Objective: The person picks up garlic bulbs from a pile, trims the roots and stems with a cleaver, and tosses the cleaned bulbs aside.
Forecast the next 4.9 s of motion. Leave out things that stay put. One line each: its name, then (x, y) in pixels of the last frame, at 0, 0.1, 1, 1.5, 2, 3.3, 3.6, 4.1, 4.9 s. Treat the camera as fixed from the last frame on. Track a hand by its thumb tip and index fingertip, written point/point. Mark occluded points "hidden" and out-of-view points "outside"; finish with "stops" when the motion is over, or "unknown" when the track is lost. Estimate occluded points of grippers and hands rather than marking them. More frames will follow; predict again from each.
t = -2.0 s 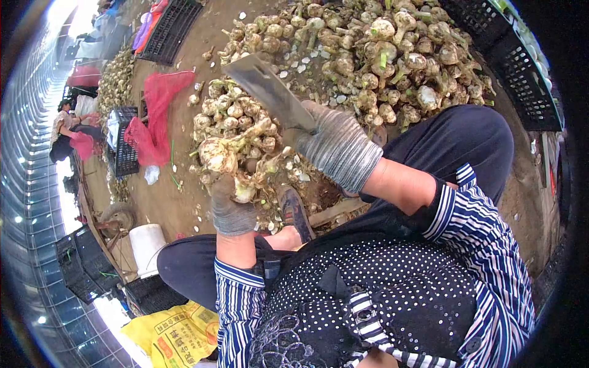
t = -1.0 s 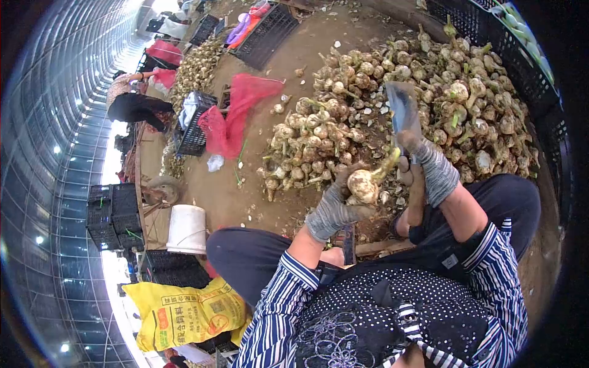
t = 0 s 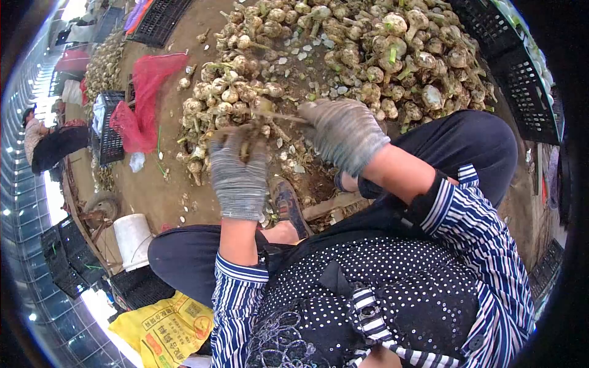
steel cleaver with wooden handle: (283, 117) (302, 111) (308, 102) (306, 63) (374, 19) (345, 23) (344, 19) (346, 21) (355, 17)
large garlic bulb with yellowish stem: (247, 140) (217, 141) (259, 128) hidden hidden hidden hidden hidden hidden
small garlic bulb with stem: (285, 194) (282, 191) (260, 166) hidden hidden hidden hidden hidden hidden
left hand: (260, 140)/(249, 129) (231, 140)/(216, 130) (242, 115)/(256, 104) (275, 102)/(281, 103) (295, 92)/(282, 82) (235, 92)/(216, 82) (249, 79)/(233, 60) (257, 81)/(238, 63) (291, 134)/(274, 108)
right hand: (312, 134)/(314, 122) (321, 128)/(323, 118) (299, 127)/(297, 134) (323, 118)/(314, 103) (367, 56)/(357, 73) (340, 66)/(338, 82) (336, 59)/(340, 80) (342, 54)/(345, 74) (353, 65)/(356, 88)

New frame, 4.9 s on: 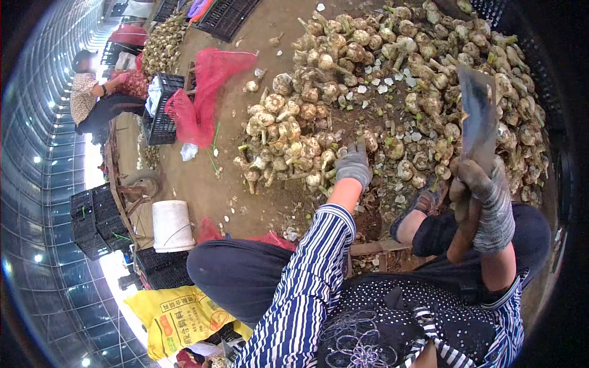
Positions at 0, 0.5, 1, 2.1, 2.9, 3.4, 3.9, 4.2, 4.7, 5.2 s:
steel cleaver with wooden handle: (479, 120) (464, 133) (406, 139) (454, 130) (380, 144) (511, 85) (510, 155) (499, 110) (498, 61) (461, 84)
large garlic bulb with green stem: hidden (342, 163) (277, 239) (429, 319) (237, 320) (283, 243) (307, 224) (403, 162) hidden hidden
left hand: (368, 169)/(357, 140) (352, 171)/(339, 151) (243, 258)/(279, 213) (439, 321)/(451, 275) (282, 343)/(232, 276) (257, 250)/(274, 224) (285, 217)/(298, 206) (398, 145)/(399, 144) (388, 149)/(374, 121) (361, 166)/(350, 139)
right hand: (468, 164)/(460, 177) (452, 170)/(448, 173) (405, 193)/(408, 175) (446, 146)/(443, 129) (395, 193)/(389, 166) (492, 94)/(481, 88) unknown

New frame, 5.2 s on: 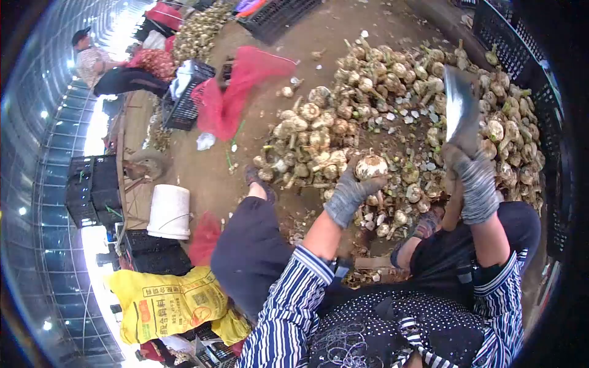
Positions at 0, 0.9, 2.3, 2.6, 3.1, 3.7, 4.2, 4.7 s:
steel cleaver with wooden handle: (462, 112) (427, 142) (358, 125) (346, 119) (353, 127) (348, 134) stops
round dirty garlic bulb: (371, 168) (342, 211) (329, 173) (316, 173) (314, 172) (320, 170) stops
left hand: (380, 176)/(369, 156) (353, 226)/(348, 194) (341, 191)/(317, 156) (329, 189)/(306, 156) (326, 188)/(300, 157) (331, 189)/(306, 155) stops
right hand: (452, 147)/(449, 143) (424, 176)/(424, 159) (366, 170)/(367, 149) (346, 170)/(354, 145) (355, 170)/(363, 148) (354, 178)/(361, 159) (357, 181)/(360, 160) (356, 179)/(357, 161)

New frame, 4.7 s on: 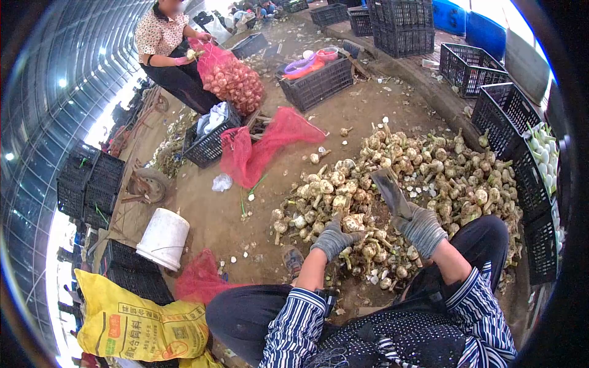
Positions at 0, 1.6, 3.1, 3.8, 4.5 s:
steel cleaver with wooden handle: (391, 194) (365, 278) (474, 201) (466, 214) (416, 227)
round dirty garlic bulb: (353, 224) (358, 255) (391, 231) hidden hidden
left hand: (364, 236)/(341, 212) (366, 280)/(371, 259) (398, 235)/(393, 226) (378, 244)/(380, 235) (400, 231)/(392, 226)
right hand: (395, 222)/(394, 211) (396, 271)/(392, 257) (466, 213)/(461, 210) (460, 215)/(456, 217) (427, 242)/(428, 236)

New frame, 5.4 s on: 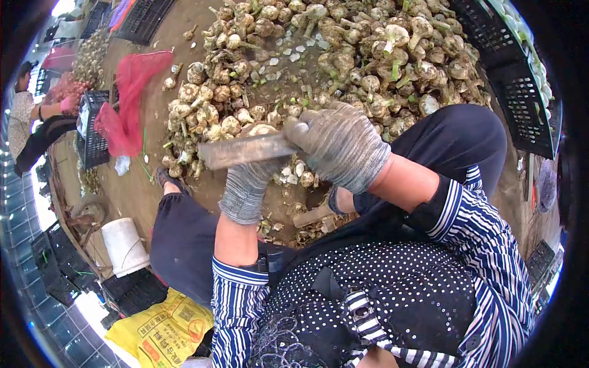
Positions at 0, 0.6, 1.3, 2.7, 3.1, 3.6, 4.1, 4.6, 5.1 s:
steel cleaver with wooden handle: (248, 150) (303, 78) (299, 75) (276, 136) (277, 75) (280, 61) (393, 95) (336, 59) (237, 157)
white garlic bulb: (260, 133) (258, 151) hidden hidden hidden hidden hidden hidden hidden
garlic bulb with green stem: hidden hidden hidden (257, 152) (209, 150) (181, 131) hidden hidden hidden
small brownish garlic bulb: hidden hidden hidden hidden (229, 183) (210, 160) hidden hidden hidden
brownish garlic bulb with stem: hidden hidden hidden hidden hidden hidden hidden (284, 143) (243, 130)
left hand: (288, 146)/(290, 129) (272, 158)/(253, 120) (298, 164)/(282, 141) (274, 182)/(275, 151) (231, 165)/(209, 137) (182, 145)/(201, 112) (294, 147)/(270, 128) (296, 150)/(279, 132) (271, 149)/(264, 129)
right hand: (304, 142)/(299, 134) (326, 101)/(328, 88) (316, 105)/(319, 93) (313, 130)/(302, 118) (298, 108)/(303, 99) (303, 105)/(300, 98) (360, 50)/(355, 48) (324, 69)/(325, 66) (292, 140)/(289, 129)

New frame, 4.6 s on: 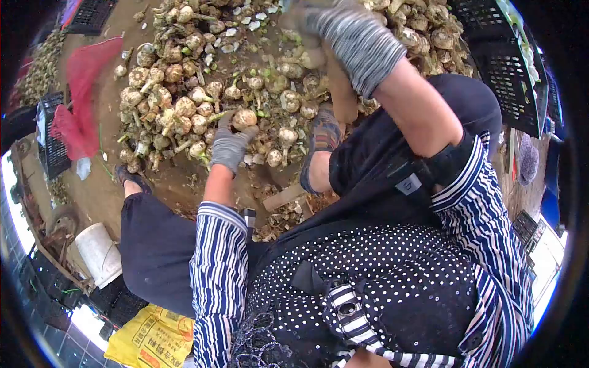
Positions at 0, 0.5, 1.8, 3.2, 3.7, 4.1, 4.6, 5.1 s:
steel cleaver with wooden handle: (299, 14) (173, 142) (244, 18) (251, 0) (196, 72) (173, 155) (195, 167) (205, 50)
brownish garlic bulb with stem: (244, 120) (192, 109) (147, 93) hidden hidden hidden hidden hidden
round pale garlic bulb: hidden hidden hidden (170, 116) (158, 132) (184, 123) (192, 130) (142, 143)
left hand: (258, 126)/(238, 108) (227, 128)/(216, 105) (166, 96)/(155, 72) (177, 128)/(180, 96) (179, 133)/(168, 108) (214, 139)/(196, 113) (220, 150)/(211, 123) (165, 142)/(139, 126)
right hand: (284, 25)/(287, 24) (241, 111)/(237, 97) (265, 59)/(264, 46) (258, 48)/(264, 30) (239, 92)/(246, 77) (238, 125)/(220, 104) (239, 123)/(224, 106) (231, 82)/(240, 68)

